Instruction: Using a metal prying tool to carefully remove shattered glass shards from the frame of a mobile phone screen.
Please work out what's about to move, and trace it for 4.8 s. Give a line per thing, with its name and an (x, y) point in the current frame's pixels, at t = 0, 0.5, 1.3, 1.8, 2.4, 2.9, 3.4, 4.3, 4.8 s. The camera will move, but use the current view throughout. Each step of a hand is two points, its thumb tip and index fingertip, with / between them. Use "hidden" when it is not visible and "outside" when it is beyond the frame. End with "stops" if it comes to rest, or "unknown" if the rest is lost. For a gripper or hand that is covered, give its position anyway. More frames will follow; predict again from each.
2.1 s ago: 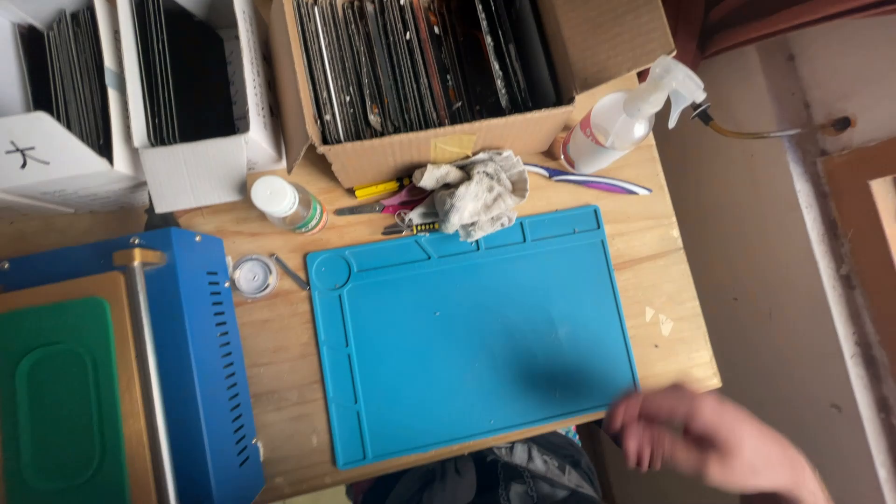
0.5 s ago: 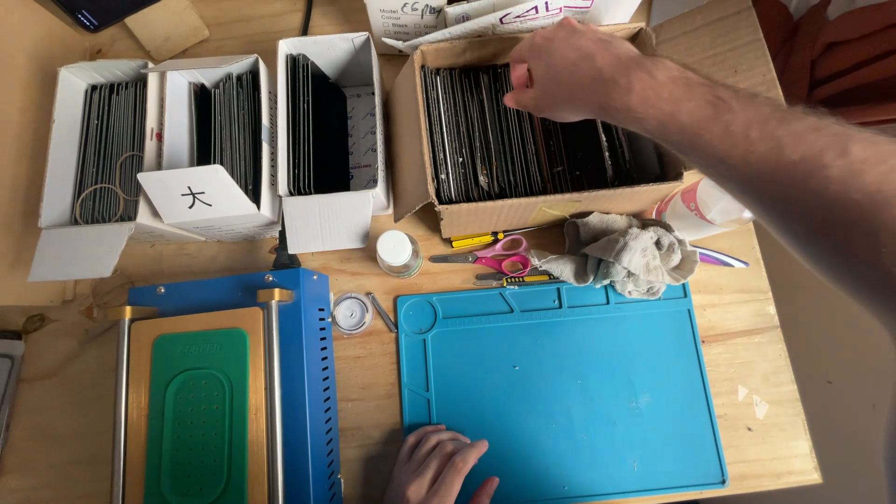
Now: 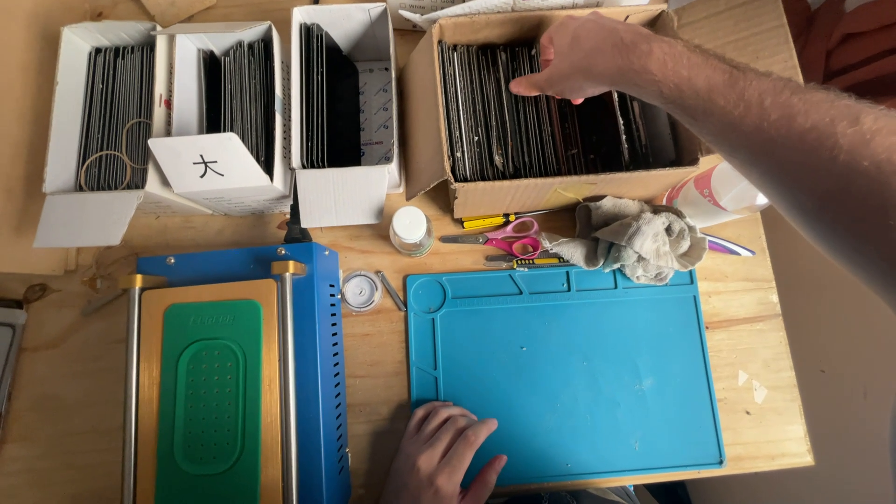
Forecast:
cracked black phone screen: hidden hidden hidden hidden (643, 118) (608, 347) (587, 376) (578, 387) (566, 379)
left hand: (506, 455)/(496, 426) (512, 476)/(497, 432) (510, 468)/(495, 433) (502, 482)/(491, 443) (503, 452)/(488, 400) (576, 391)/(565, 375) (582, 394)/(571, 367) (573, 394)/(565, 349) (561, 399)/(562, 355)
right hand: (511, 90)/(556, 93) (501, 90)/(528, 77) (529, 119)/(565, 88) unknown

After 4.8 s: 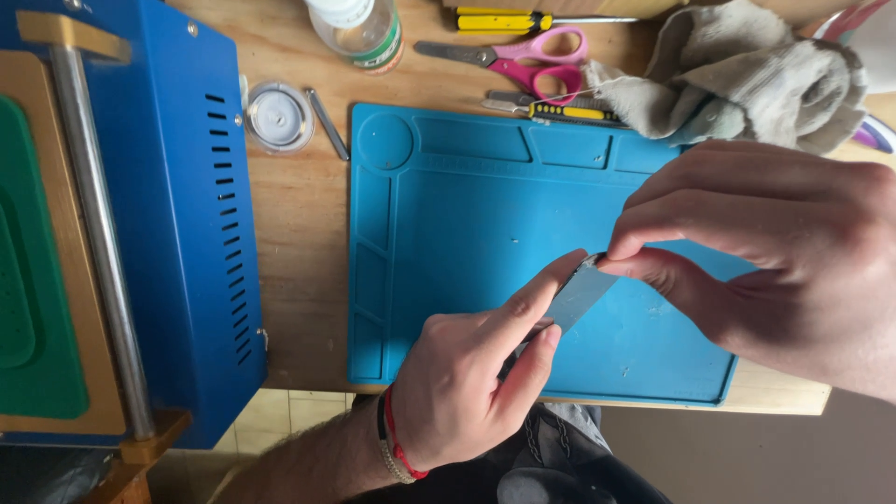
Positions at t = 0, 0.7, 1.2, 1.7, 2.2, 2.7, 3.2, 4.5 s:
cracked black phone screen: (567, 308) (562, 298) (557, 299) (543, 337) (507, 338) (513, 334) (547, 364) (558, 338)
yellow and black pry tool: (577, 112) (577, 112) (577, 112) (577, 112) (571, 109) hidden hidden (614, 179)
left hand: (550, 329)/(570, 268) (538, 330)/(563, 271) (533, 330)/(554, 268) (537, 311)/(527, 269) (500, 312)/(488, 268) (500, 310)/(492, 267) (532, 358)/(558, 295) (543, 339)/(561, 272)
right hand: (600, 246)/(612, 250) (594, 238)/(597, 254) (594, 243)/(593, 248) (606, 298)/(595, 256) (597, 117)/(616, 93) unknown

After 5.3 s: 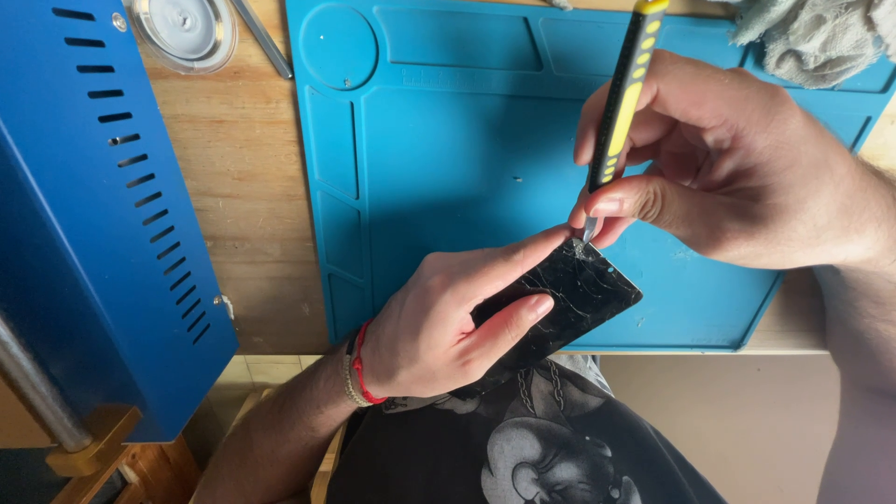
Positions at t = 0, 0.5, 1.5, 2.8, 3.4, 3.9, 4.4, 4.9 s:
cracked black phone screen: (560, 305) (561, 308) (553, 278) (555, 300) (549, 308) (559, 311) stops
yellow and black pry tool: (623, 105) (605, 121) (701, 101) (501, 49) stops
silver metal scalpel: outside outside outside outside outside (810, 64) (878, 76) outside
crumpled grey rag: (812, 35) (812, 35) (812, 35) (812, 35) (812, 35) outside (797, 30) (797, 30)
left hand: (543, 304)/(564, 230) (543, 306)/(565, 237) (539, 275)/(533, 206) (549, 299)/(557, 221) (544, 299)/(550, 221) (548, 297)/(559, 218) stops
right hand: (594, 212)/(592, 165) (590, 222)/(581, 165) (591, 161)/(661, 109) (577, 59)/(596, 27) outside (723, 141)/(758, 70) (812, 153)/(759, 132) outside

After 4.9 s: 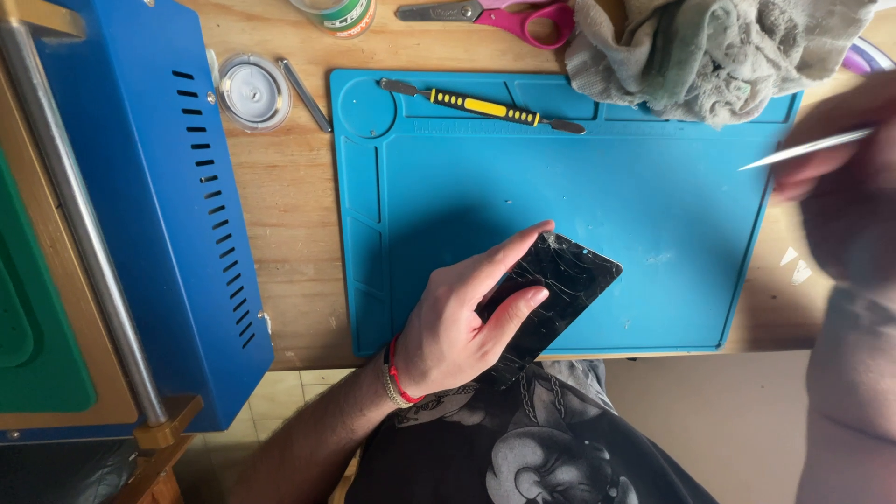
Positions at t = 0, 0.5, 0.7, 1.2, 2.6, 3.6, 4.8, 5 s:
silver metal scalpel: (826, 143) (699, 144) (672, 152) (667, 170) (646, 168) (647, 174) (647, 173) (658, 165)
right hand: (818, 116)/(797, 108) (617, 191)/(608, 192) (593, 213)/(604, 198) (590, 208)/(605, 205) (574, 213)/(600, 197) (564, 221)/(590, 209) (564, 229)/(586, 211) (568, 231)/(590, 206)

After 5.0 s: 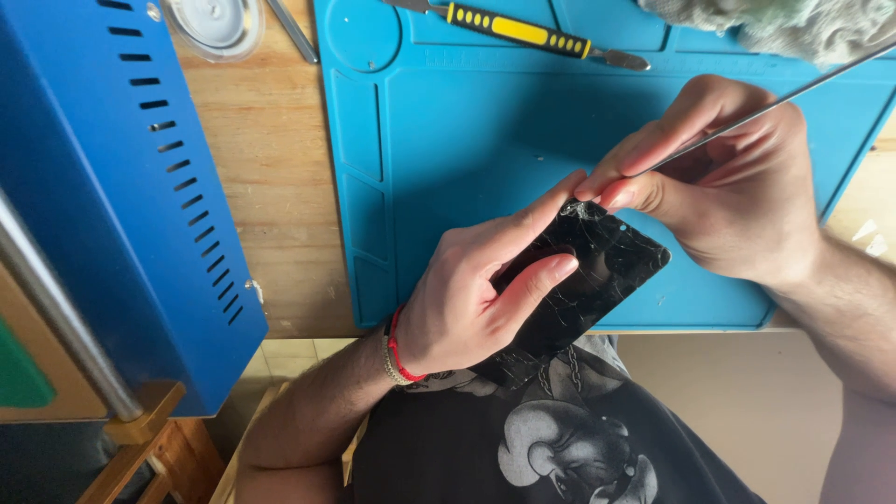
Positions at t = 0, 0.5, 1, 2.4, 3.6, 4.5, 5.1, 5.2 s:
cracked black phone screen: (574, 287) (570, 290) (575, 288) (575, 285) (607, 332) (571, 175) (466, 150) (462, 147)
silver metal scalpel: (749, 118) (858, 206) (808, 220) (781, 229) (738, 160) (818, 102) (782, 26) (835, 68)
left hand: (566, 261)/(570, 179) (575, 261)/(554, 166) (573, 253)/(555, 161) (574, 258)/(576, 174) (616, 332)/(624, 271) (419, 384)/(466, 231) (592, 212)/(558, 111) (588, 208)/(576, 119)
right hand: (610, 200)/(642, 168) (622, 219)/(626, 209) (607, 205)/(628, 194) (650, 193)/(654, 189) (659, 196)/(696, 176) (717, 210)/(760, 155) (708, 140)/(663, 140) (797, 95)/(731, 110)

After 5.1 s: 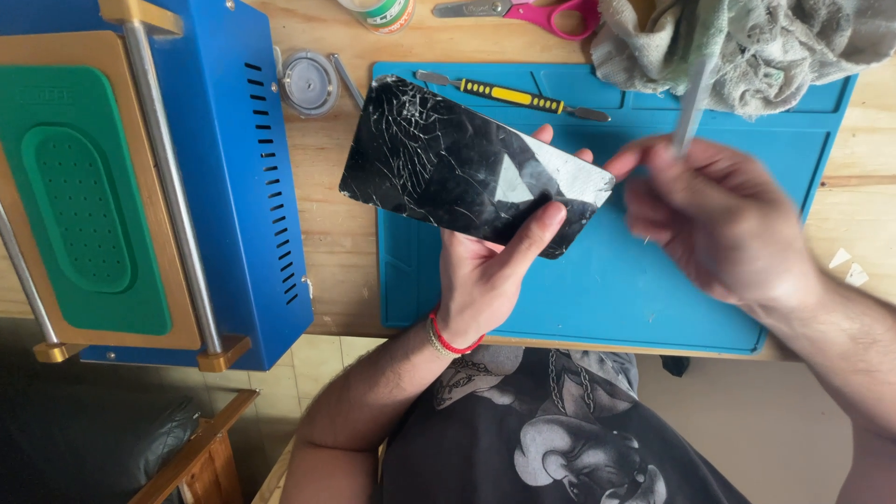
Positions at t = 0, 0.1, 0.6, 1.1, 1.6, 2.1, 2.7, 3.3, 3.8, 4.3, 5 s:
cracked black phone screen: (469, 168) (467, 167) (462, 174) (457, 173) (451, 180) (455, 173) (464, 156) (470, 155) (469, 146) (472, 151) (490, 153)
silver metal scalpel: (699, 84) (744, 111) (745, 143) (729, 157) (707, 158) (700, 155) (704, 145) (719, 134) (693, 138) stops
left hand: (560, 212)/(537, 142) (558, 209)/(552, 149) (559, 215)/(546, 161) (545, 210)/(517, 147) (543, 210)/(516, 155) (549, 210)/(535, 161) (559, 205)/(563, 181) (565, 201)/(562, 175) (560, 196)/(570, 186) (565, 204)/(561, 214) (579, 212)/(569, 222)
right hand: (658, 166)/(625, 167) (720, 131)/(676, 144) (708, 169)/(706, 153) (649, 178)/(647, 184) (648, 168)/(653, 166) (630, 173)/(631, 179) (621, 188)/(630, 183) (648, 167)/(648, 163) (627, 176)/(630, 181) (619, 200)/(624, 199) (621, 215)/(626, 219)

